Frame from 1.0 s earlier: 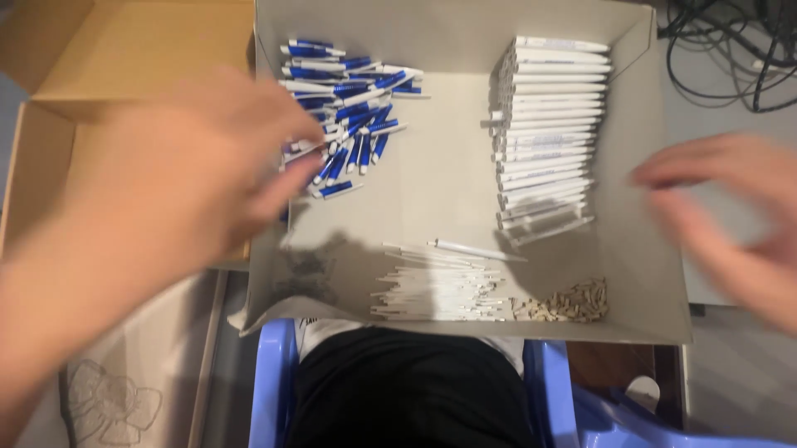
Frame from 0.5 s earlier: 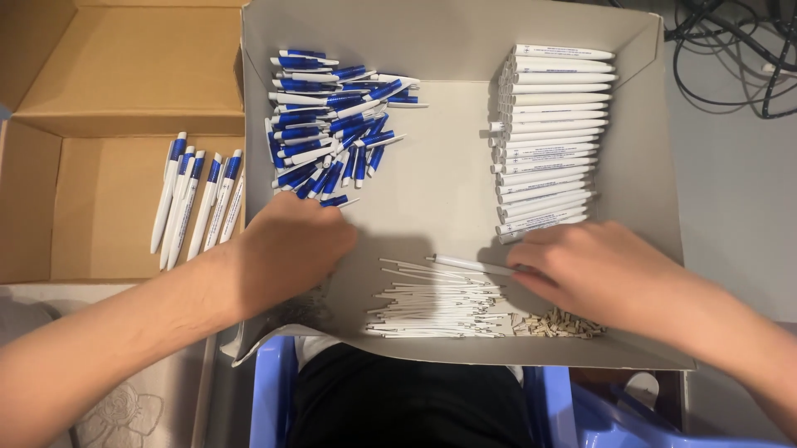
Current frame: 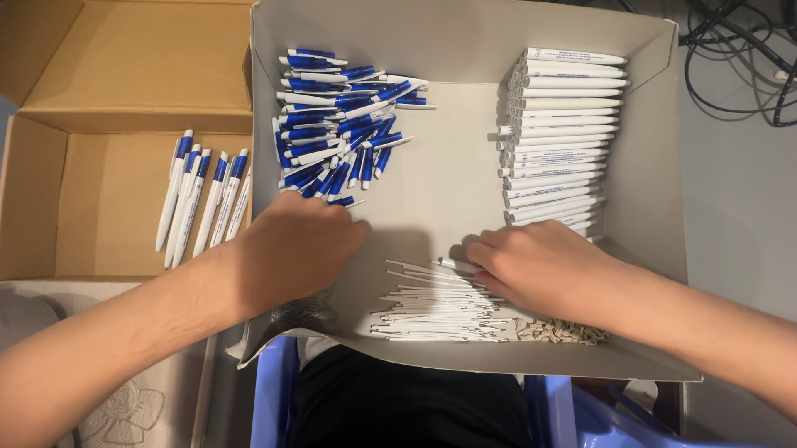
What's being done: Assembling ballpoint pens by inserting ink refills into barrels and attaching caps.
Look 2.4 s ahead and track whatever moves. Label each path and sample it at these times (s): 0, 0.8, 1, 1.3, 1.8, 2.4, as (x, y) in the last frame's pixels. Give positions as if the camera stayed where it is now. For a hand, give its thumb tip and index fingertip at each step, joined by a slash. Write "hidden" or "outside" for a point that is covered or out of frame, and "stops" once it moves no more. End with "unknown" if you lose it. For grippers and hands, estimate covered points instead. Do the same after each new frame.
white pen barrel: (463, 266) (474, 242) (473, 242) (471, 238) (519, 185) (535, 164)
left hand: (338, 239)/(320, 251) (367, 223)/(353, 231) (363, 224)/(354, 231) (363, 232)/(344, 237) (439, 258)/(454, 269) (572, 283)/(577, 289)
right hand: (483, 275)/(485, 270) (493, 255)/(483, 250) (487, 254)/(478, 253) (489, 255)/(478, 249) (518, 207)/(524, 216) (536, 184)/(544, 192)

